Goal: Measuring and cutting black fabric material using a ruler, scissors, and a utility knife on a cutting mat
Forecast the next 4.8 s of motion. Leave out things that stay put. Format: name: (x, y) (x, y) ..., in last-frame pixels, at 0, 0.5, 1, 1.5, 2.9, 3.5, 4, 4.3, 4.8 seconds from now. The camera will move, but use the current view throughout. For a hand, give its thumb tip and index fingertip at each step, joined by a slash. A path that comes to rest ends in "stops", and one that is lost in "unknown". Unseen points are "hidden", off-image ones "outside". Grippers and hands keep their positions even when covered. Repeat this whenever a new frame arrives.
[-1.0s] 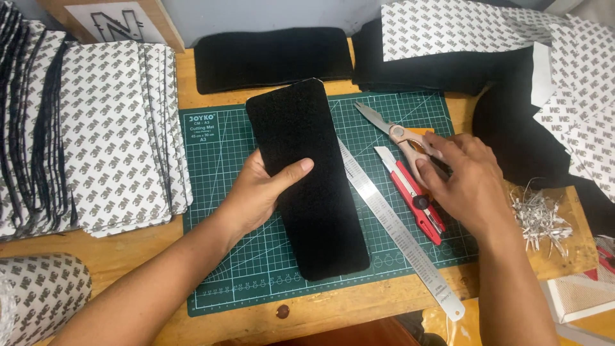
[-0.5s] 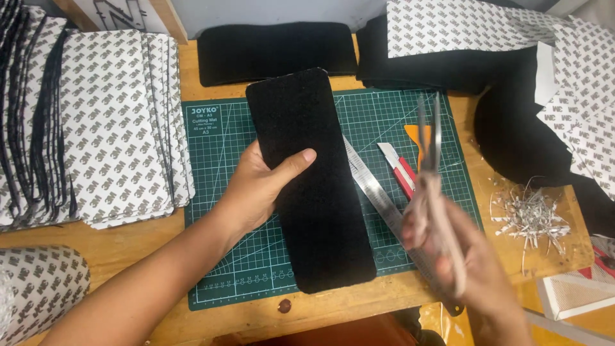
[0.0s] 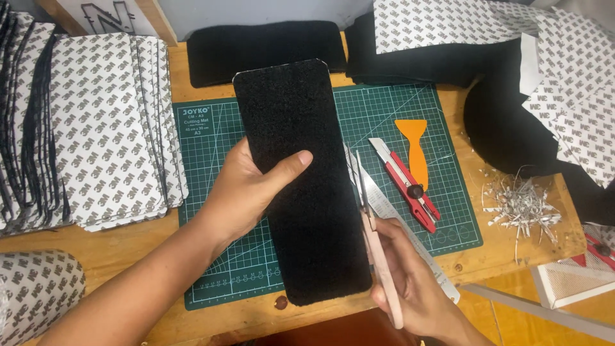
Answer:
black rectangular fabric piece: (303, 181) (309, 192) (310, 193) (309, 189) (306, 182) (314, 190) (324, 202) (320, 200) (320, 193)
beige-handled scissors: (372, 229) (369, 229) (367, 223) (365, 219) (409, 202) (444, 165) stops
left hand: (306, 157)/(299, 139) (313, 167)/(309, 147) (314, 168)/(310, 149) (315, 169)/(309, 149) (310, 164)/(306, 142) (319, 179)/(317, 163) (329, 191)/(326, 179) (324, 186)/(322, 173) (314, 163)/(307, 177)
right hand: (375, 293)/(365, 221) (373, 289)/(355, 217) (369, 273)/(351, 217) (367, 270)/(343, 223) (407, 253)/(400, 209) (435, 197)/(440, 172) (368, 195)/(370, 205) (408, 180)/(402, 195) (523, 210)/(530, 207)

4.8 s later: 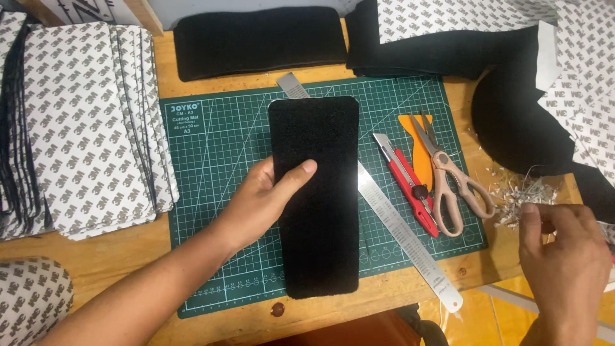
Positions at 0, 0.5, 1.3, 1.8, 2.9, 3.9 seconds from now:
black rectangular fabric piece: (317, 196) (289, 151) (341, 140) (324, 191) (312, 232) (312, 246)
left hand: (310, 164)/(304, 179) (265, 125)/(277, 114) (156, 103)/(267, 108) (317, 182)/(318, 178) (305, 167)/(308, 149) (317, 166)/(326, 149)
right hand: (532, 211)/(539, 207) (395, 213)/(394, 162) (420, 120)/(430, 93) (386, 163)/(385, 117) (361, 175)/(361, 148) (347, 175)/(347, 154)

